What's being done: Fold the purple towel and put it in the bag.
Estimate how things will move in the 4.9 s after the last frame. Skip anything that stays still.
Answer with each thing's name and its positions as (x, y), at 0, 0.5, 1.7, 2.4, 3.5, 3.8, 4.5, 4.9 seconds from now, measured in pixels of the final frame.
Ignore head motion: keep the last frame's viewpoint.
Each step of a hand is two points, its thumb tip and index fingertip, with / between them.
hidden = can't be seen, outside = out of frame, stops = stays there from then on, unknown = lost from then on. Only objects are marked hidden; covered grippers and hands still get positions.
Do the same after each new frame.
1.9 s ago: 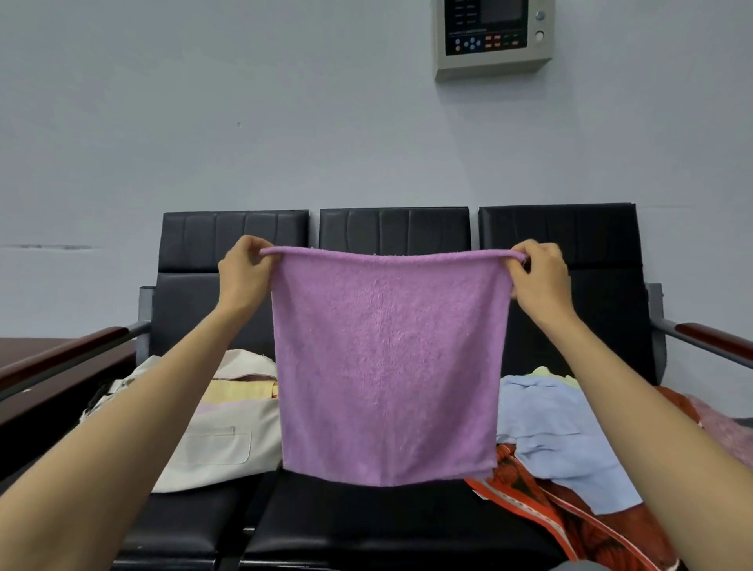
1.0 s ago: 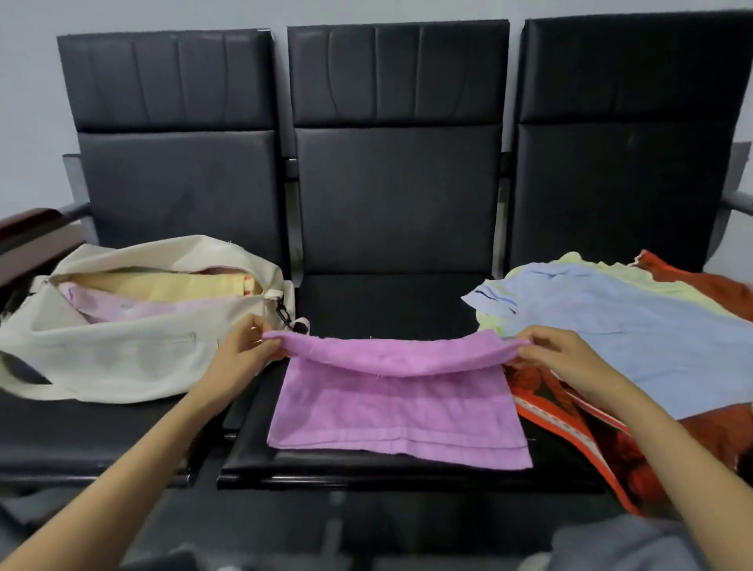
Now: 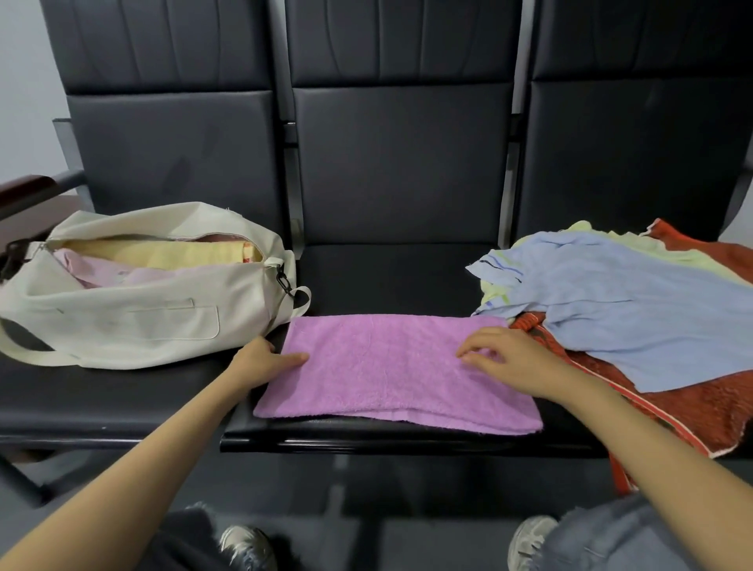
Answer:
purple towel: (397, 370) (351, 359) (395, 355) (396, 356) (384, 288) (385, 300) (332, 277) (161, 230)
left hand: (307, 356)/(278, 366) (284, 304)/(278, 298) (365, 325)/(375, 319) (367, 356)/(346, 355) (342, 301)/(341, 263) (347, 310)/(341, 285) (289, 263)/(286, 263) (107, 224)/(119, 234)
right hand: (462, 358)/(452, 357) (345, 386)/(350, 338) (420, 333)/(411, 299) (407, 348)/(436, 340) (418, 295)/(423, 251) (423, 297)/(425, 275) (359, 275)/(368, 256) (194, 223)/(196, 220)

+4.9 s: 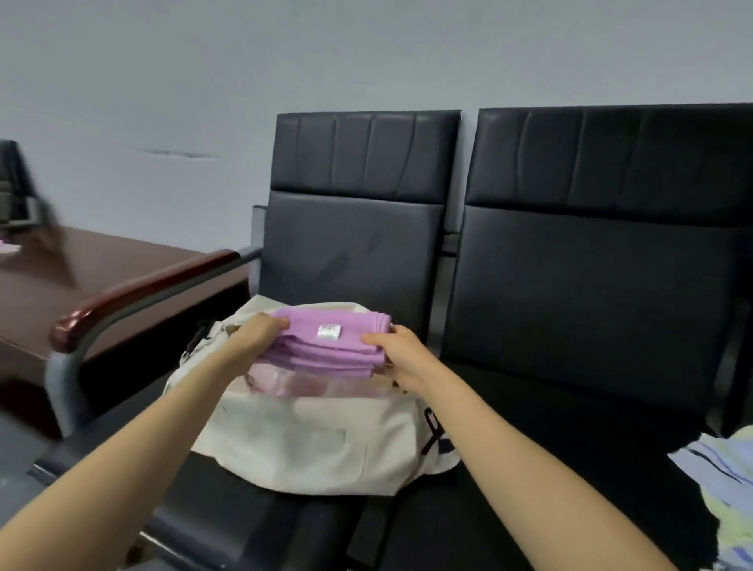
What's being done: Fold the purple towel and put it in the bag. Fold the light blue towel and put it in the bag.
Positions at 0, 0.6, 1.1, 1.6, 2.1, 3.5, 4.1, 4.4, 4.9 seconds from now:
purple towel: (327, 339) (301, 333) (296, 331) (290, 333) (288, 338) hidden (285, 335) stops
light blue striped towel: (720, 483) hidden hidden hidden hidden outside outside outside outside
left hand: (283, 324)/(290, 335) (266, 312)/(268, 308) (258, 324)/(247, 312) (298, 340)/(291, 327) (284, 361)/(283, 342) outside outside (606, 434)/(611, 448) (529, 478)/(518, 464)
right hand: (361, 340)/(361, 335) (328, 332)/(328, 332) (329, 332)/(352, 313) (319, 323)/(342, 317) (333, 351)/(320, 350) outside outside outside (640, 488)/(619, 494)

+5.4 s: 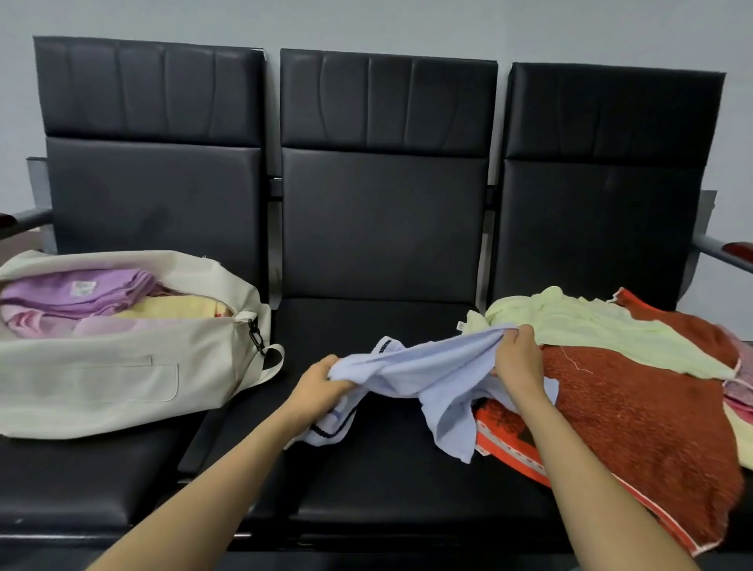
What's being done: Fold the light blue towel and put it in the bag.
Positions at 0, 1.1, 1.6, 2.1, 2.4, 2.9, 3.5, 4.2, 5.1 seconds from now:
light blue striped towel: (429, 377) (358, 374) (381, 367) (379, 367) (394, 358) (398, 369) (389, 385) (393, 375) (386, 351)
left hand: (363, 376)/(353, 378) (279, 326)/(279, 318) (343, 398)/(338, 386) (350, 397)/(336, 408) (326, 393)/(312, 388) (327, 409)/(333, 394) (368, 441)/(344, 426) (305, 395)/(304, 395) (263, 241)/(257, 252)
right hand: (512, 327)/(508, 331) (425, 340)/(416, 339) (435, 343)/(427, 340) (405, 401)/(407, 400) (478, 350)/(478, 338) (382, 428)/(383, 423) (419, 415)/(443, 419) (493, 401)/(486, 396) (508, 264)/(514, 263)

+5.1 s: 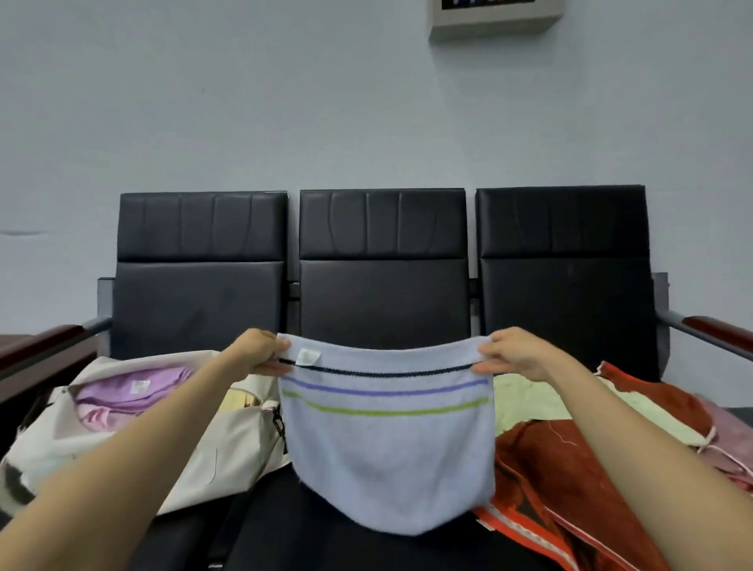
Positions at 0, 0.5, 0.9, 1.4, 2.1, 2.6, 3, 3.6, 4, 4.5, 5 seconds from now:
light blue striped towel: (388, 430) (386, 336) (376, 476) (387, 505) (385, 501) (386, 502) (390, 500) (385, 386) (378, 351) (383, 357) (380, 391)
left hand: (290, 343)/(286, 352) (275, 289)/(282, 294) (270, 411)/(269, 429) (308, 484)/(304, 494) (293, 474)/(289, 476) (291, 481)/(280, 492) (283, 475)/(308, 465) (273, 281)/(278, 265) (268, 259)/(271, 237) (278, 273)/(279, 265) (276, 295)/(290, 284)
right hand: (479, 353)/(482, 352) (487, 281)/(478, 279) (485, 401)/(487, 413) (470, 474)/(480, 481) (462, 477)/(467, 470) (459, 476)/(458, 469) (474, 464)/(457, 436) (495, 286)/(487, 249) (479, 264)/(475, 230) (471, 283)/(465, 264) (474, 292)/(469, 288)

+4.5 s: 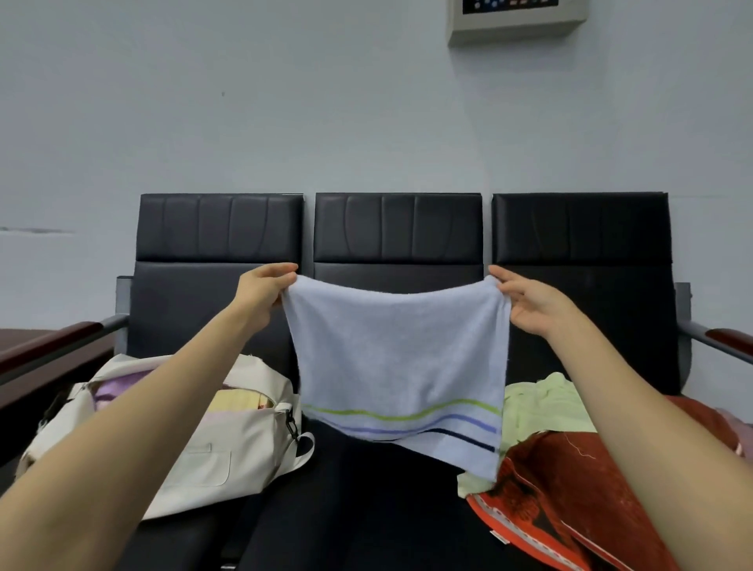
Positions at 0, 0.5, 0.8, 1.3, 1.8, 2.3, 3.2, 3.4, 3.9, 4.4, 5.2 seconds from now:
light blue striped towel: (400, 363) (396, 397) (397, 380) (398, 369) (407, 384) (406, 365) (409, 476) (409, 489) (411, 509) (408, 510) (380, 512)
left hand: (296, 276)/(297, 268) (294, 298)/(308, 287) (298, 301)/(302, 298) (279, 267)/(278, 263) (302, 286)/(298, 277) (296, 289)/(291, 292) (324, 388)/(320, 399) (311, 416)/(316, 429) (302, 516)/(295, 525) (324, 495)/(296, 504) (346, 460)/(349, 420)
right hand: (490, 290)/(485, 271) (493, 299)/(487, 295) (496, 296)/(493, 282) (516, 266)/(511, 248) (511, 277)/(508, 273) (525, 284)/(521, 282) (497, 396)/(493, 400) (503, 421)/(500, 425) (530, 524)/(526, 530) (477, 508)/(469, 511) (378, 494)/(373, 474)

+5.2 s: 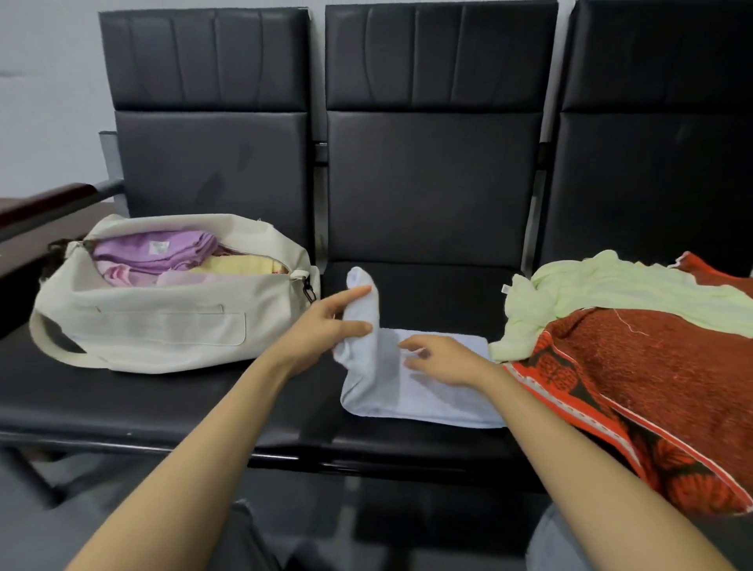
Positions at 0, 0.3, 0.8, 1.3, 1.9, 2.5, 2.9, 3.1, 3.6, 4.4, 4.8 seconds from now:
light blue striped towel: (406, 377) (432, 379) (441, 378) (439, 376) (427, 361) (413, 340) (406, 325) (408, 334) (388, 330) (172, 228) (160, 255)
left hand: (371, 325)/(373, 285) (442, 353)/(448, 319) (431, 337)/(433, 322) (408, 370)/(383, 369) (399, 343)/(380, 329) (377, 339)/(373, 296) (371, 331)/(359, 313) (373, 338)/(360, 323) (356, 310)/(347, 296) (121, 210)/(107, 211) (77, 270)/(84, 259)
right hand: (404, 360)/(398, 342) (480, 355)/(472, 357) (467, 358)/(472, 353) (474, 362)/(495, 349) (452, 341)/(472, 301) (444, 357)/(439, 316) (452, 323)/(449, 293) (450, 329)/(438, 296) (427, 349)/(428, 336) (211, 225)/(219, 218) (180, 251)/(194, 251)

